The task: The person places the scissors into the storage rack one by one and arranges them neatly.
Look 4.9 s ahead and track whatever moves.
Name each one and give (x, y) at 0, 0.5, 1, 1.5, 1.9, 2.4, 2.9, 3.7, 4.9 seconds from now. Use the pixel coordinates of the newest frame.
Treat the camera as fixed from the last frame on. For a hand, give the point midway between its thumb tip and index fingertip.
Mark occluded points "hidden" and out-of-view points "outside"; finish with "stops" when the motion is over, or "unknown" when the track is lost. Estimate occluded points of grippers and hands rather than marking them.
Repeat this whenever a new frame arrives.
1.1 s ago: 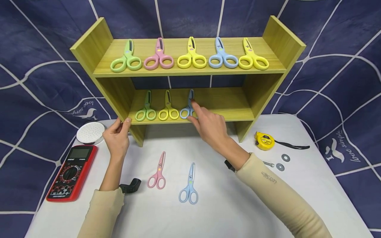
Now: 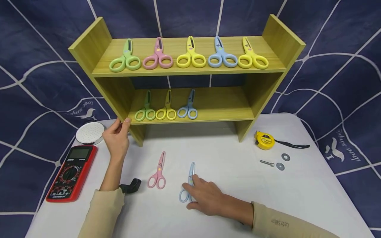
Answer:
light blue scissors: (190, 184) (190, 180) (208, 131) (209, 123) (211, 111) stops
pink scissors: (159, 173) (159, 173) (159, 173) (159, 173) (159, 173) (159, 173) (159, 173) (168, 176) (239, 125)
right hand: (182, 201) (184, 195) (200, 145) (204, 132) (209, 116) (193, 134) (150, 191) (164, 191) (239, 132)

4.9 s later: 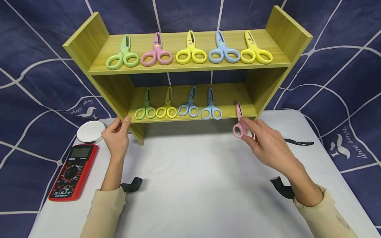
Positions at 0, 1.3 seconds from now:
pink scissors: (242, 123) (234, 104)
right hand: (241, 130) (221, 117)

